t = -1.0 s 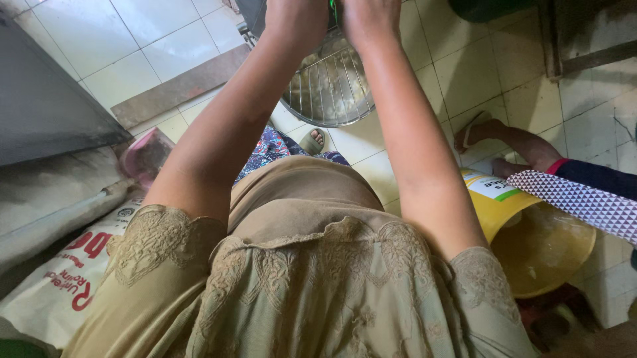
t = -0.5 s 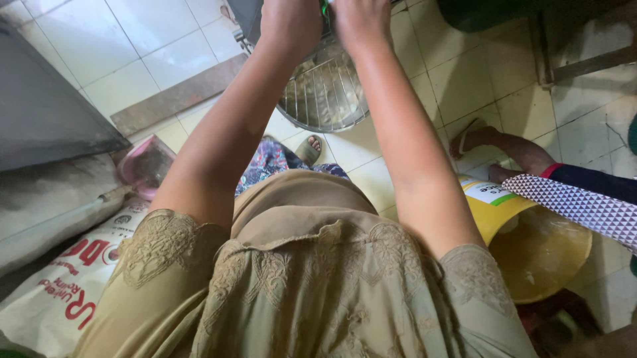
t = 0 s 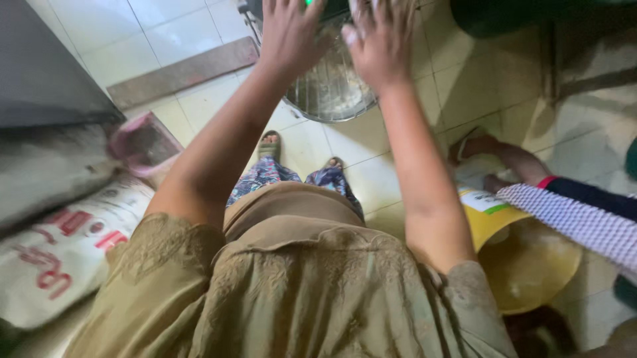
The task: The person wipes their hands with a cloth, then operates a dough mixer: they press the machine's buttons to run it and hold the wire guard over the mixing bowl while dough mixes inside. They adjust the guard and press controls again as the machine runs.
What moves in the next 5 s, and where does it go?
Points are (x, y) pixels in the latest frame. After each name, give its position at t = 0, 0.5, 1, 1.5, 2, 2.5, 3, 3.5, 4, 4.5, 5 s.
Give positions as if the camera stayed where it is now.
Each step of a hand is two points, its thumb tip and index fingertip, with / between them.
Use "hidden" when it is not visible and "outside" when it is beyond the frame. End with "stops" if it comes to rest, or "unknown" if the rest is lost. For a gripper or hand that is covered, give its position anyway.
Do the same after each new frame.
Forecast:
right hand: (347, 28)/outside (341, 107)/(350, 75) (340, 104)/(353, 77) (339, 99)/(356, 72) (341, 97)/(360, 71) (341, 98)/(362, 72) (345, 97)/(362, 70) (342, 92)/(358, 64) stops

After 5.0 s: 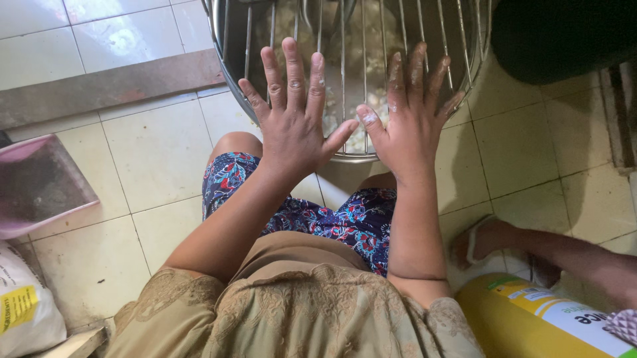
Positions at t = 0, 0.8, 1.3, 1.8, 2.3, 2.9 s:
left hand: (356, 120)/(313, 55) (361, 122)/(320, 58) (361, 126)/(323, 63) (357, 121)/(323, 63) (339, 112)/(318, 63) (337, 110)/(318, 60)

